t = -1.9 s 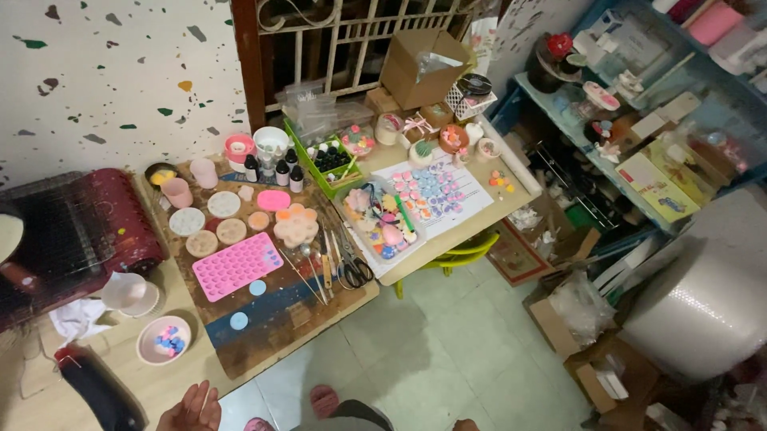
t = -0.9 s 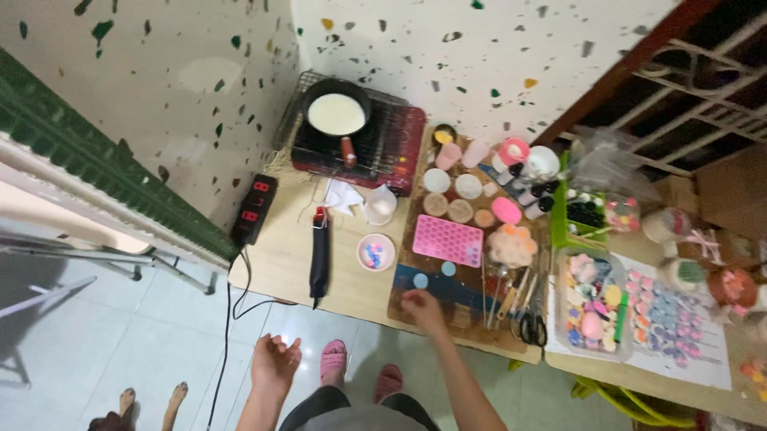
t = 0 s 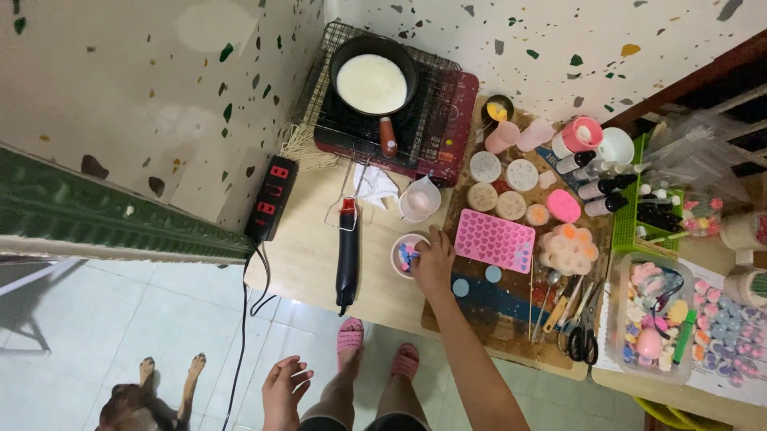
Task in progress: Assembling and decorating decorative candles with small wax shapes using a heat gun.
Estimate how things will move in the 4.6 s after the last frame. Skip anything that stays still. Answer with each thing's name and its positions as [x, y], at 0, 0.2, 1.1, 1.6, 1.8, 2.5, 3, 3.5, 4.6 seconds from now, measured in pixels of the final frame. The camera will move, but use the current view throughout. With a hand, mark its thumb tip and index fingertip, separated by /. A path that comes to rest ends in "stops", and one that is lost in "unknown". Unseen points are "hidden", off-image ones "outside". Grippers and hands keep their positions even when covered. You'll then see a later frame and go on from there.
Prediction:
pink wax heart: hidden hidden hidden hidden hidden hidden [426, 276] hidden [429, 388]
left hand: [291, 364]/[297, 358] [287, 363]/[294, 358] [378, 308]/[391, 306] [365, 324]/[374, 323] [370, 316]/[380, 315] [386, 292]/[396, 293] [416, 281]/[425, 273] [365, 298]/[370, 293] [393, 378]/[428, 365]
right hand: [418, 260]/[418, 249] [420, 261]/[419, 250] [417, 262]/[416, 248] [416, 263]/[422, 256] [416, 263]/[422, 255] [410, 268]/[417, 265] [431, 278]/[422, 274] [406, 269]/[402, 261] [458, 392]/[480, 389]

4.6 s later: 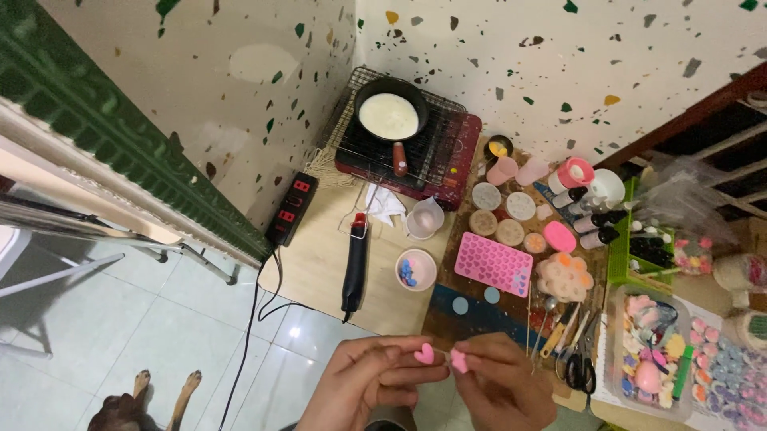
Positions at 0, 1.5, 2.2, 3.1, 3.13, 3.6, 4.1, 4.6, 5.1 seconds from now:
pink wax heart: [424, 354] [375, 340] [362, 341] hidden hidden hidden hidden [333, 333] [314, 342]
pink wax star: [459, 360] [412, 345] [391, 353] [374, 314] [375, 315] [363, 314] [356, 317] [354, 323] [334, 329]
left hand: [393, 342]/[424, 337] [411, 346]/[415, 343] [392, 347]/[395, 345] [366, 311]/[371, 308] [366, 311]/[371, 307] [357, 311]/[363, 307] [349, 313]/[357, 309] [339, 313]/[355, 316] [318, 321]/[335, 324]
right hand: [450, 360]/[470, 353] [421, 347]/[414, 347] [398, 352]/[391, 352] [408, 290]/[408, 282] [407, 292]/[408, 284] [407, 298]/[409, 283] [412, 280]/[411, 280] [451, 272]/[444, 280] [414, 265]/[415, 268]

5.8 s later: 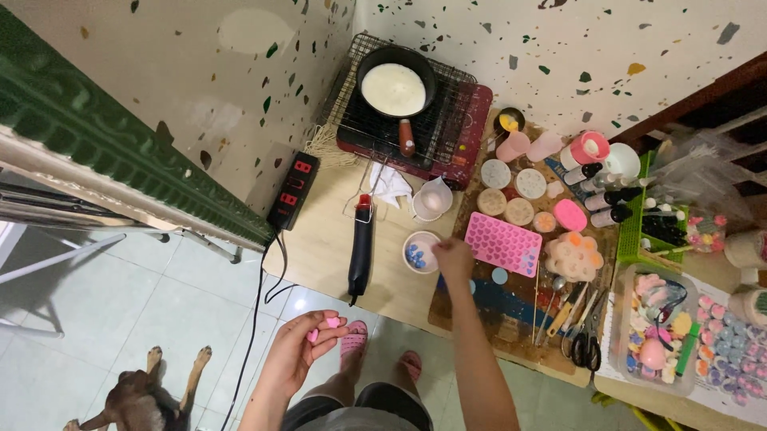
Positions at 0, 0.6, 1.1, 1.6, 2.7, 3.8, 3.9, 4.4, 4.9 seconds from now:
black heat gun with red nozzle: [361, 248] [361, 248] [361, 248] [361, 248] [500, 337] [514, 293] stops
pink wax heart: [313, 335] [317, 338] [320, 340] [304, 344] [360, 358] [414, 306] [414, 307] [411, 314] [416, 313]
pink wax star: [333, 322] [337, 326] [339, 328] [325, 329] [387, 337] [430, 293] [430, 294] [428, 300] [433, 300]
left hand: [314, 313]/[334, 315] [320, 317]/[339, 319] [321, 321]/[341, 321] [304, 325]/[326, 323] [354, 337]/[384, 327] [408, 291]/[427, 288] [408, 291]/[428, 289] stops
right hand: [433, 248]/[442, 247] [419, 296]/[424, 287] [424, 296]/[430, 283] [418, 267]/[426, 252] [496, 320]/[505, 314] [515, 293]/[527, 280] [514, 290]/[527, 277] [514, 290]/[523, 279] [514, 288]/[518, 277]

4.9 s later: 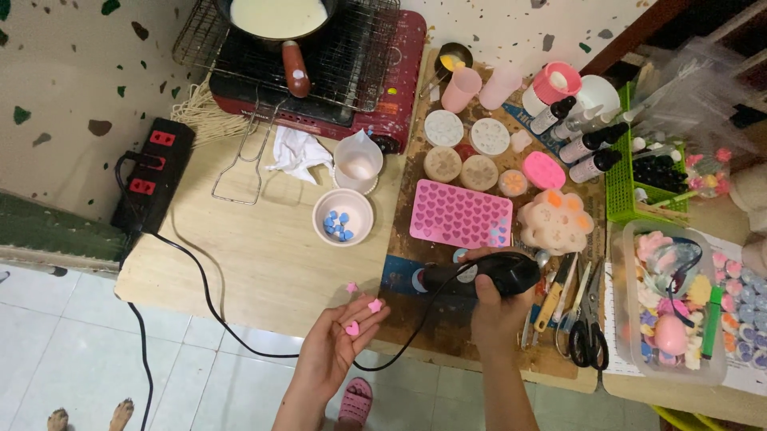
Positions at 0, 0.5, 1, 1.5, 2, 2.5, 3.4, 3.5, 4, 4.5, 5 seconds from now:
pink wax heart: [352, 328] [357, 319] [356, 323] [353, 326] [357, 328] [353, 330] [367, 349] [367, 351] [363, 354] [363, 358] [363, 361]
pink wax star: [375, 305] [380, 296] [379, 301] [376, 303] [379, 305] [376, 308] [392, 329] [392, 331] [388, 335] [389, 340] [389, 344]
left hand: [340, 306]/[371, 297] [346, 295]/[377, 289] [344, 299]/[376, 293] [341, 302]/[372, 296] [345, 306]/[375, 297] [342, 308]/[370, 299] [360, 326]/[389, 322] [360, 327]/[390, 322] [355, 328]/[387, 326] [356, 332]/[388, 331] [356, 337]/[388, 337]
right hand: [479, 273]/[485, 255] [488, 281]/[499, 262] [486, 281]/[498, 261] [488, 277]/[488, 263] [478, 275]/[484, 257] [479, 272]/[480, 258] [481, 272]/[494, 254] [484, 266]/[496, 251] [489, 267]/[503, 249] [487, 269]/[503, 251] [492, 264]/[506, 249]

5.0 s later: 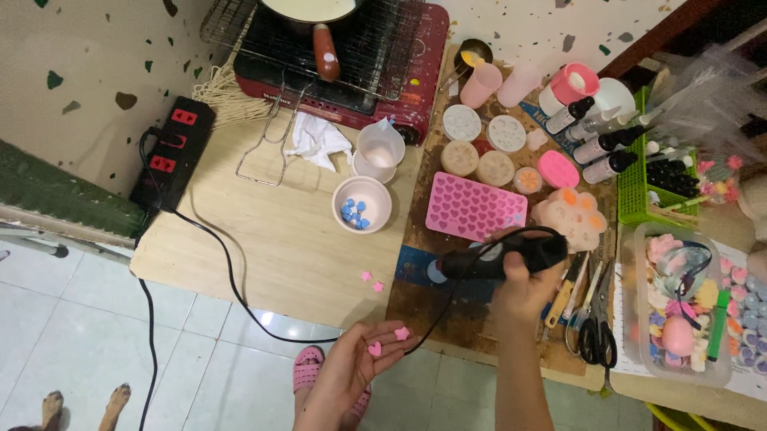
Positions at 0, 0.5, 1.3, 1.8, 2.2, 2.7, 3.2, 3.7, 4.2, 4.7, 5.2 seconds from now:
black heat gun with red nozzle: [502, 257] [503, 261] [509, 267] [499, 263] [499, 264] [483, 315] [266, 285] [257, 239] stops
pink wax heart: [375, 348] [374, 351] [375, 349] [373, 349] [373, 349] [342, 366] [168, 411] [335, 334] [391, 341] [402, 329] [388, 338]
pink wax star: [401, 333] [402, 336] [402, 334] [399, 335] [399, 335] [369, 348] [188, 366] [368, 303] [420, 333] [447, 279] [439, 273]
left hand: [368, 324]/[400, 326] [369, 325]/[400, 329] [368, 323]/[401, 326] [365, 324]/[398, 327] [366, 325]/[398, 328] [329, 347]/[359, 343] [206, 408]/[246, 378] [321, 308]/[365, 294] [392, 312]/[417, 315] [397, 302]/[426, 307] [383, 311]/[410, 314]
right hand: [512, 254]/[525, 241] [512, 259]/[525, 240] [521, 268]/[528, 248] [510, 262]/[522, 244] [510, 263]/[520, 244] [484, 345]/[493, 307] [275, 356]/[251, 361] [322, 302]/[306, 273] [424, 344]/[424, 321] [443, 286]/[450, 273] [439, 277]/[443, 265]

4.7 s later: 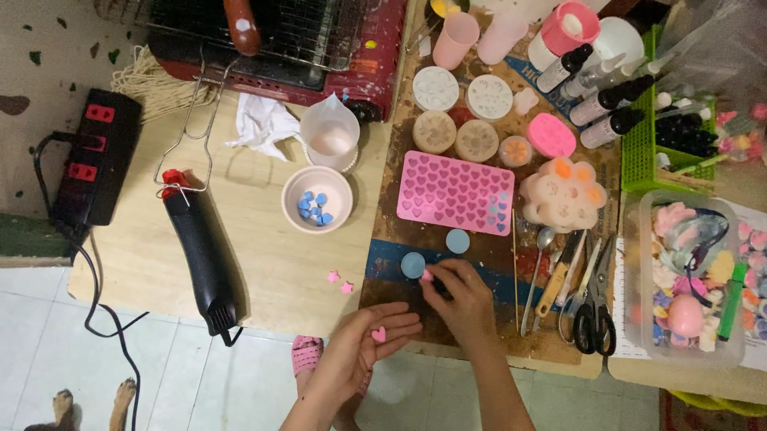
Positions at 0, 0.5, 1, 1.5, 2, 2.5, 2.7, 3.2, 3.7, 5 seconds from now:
pink wax heart: [379, 334] [365, 344] [366, 341] [377, 327] [385, 328] [400, 314] [405, 305] [413, 275] stops
left hand: [372, 306]/[405, 307] [357, 316]/[389, 314] [358, 313]/[390, 312] [360, 296]/[401, 296] [369, 301]/[393, 293] [396, 309]/[399, 293] [398, 302]/[397, 283] [369, 305]/[383, 295] [367, 314]/[382, 305] [366, 319]/[383, 309]
right hand: [423, 283]/[429, 269] [418, 273]/[423, 260] [421, 281]/[418, 264] [426, 287]/[425, 266] [391, 338]/[393, 319] [402, 321]/[406, 305] [403, 312]/[410, 297] [409, 282]/[420, 271] [410, 287]/[421, 271] [411, 290]/[409, 270]

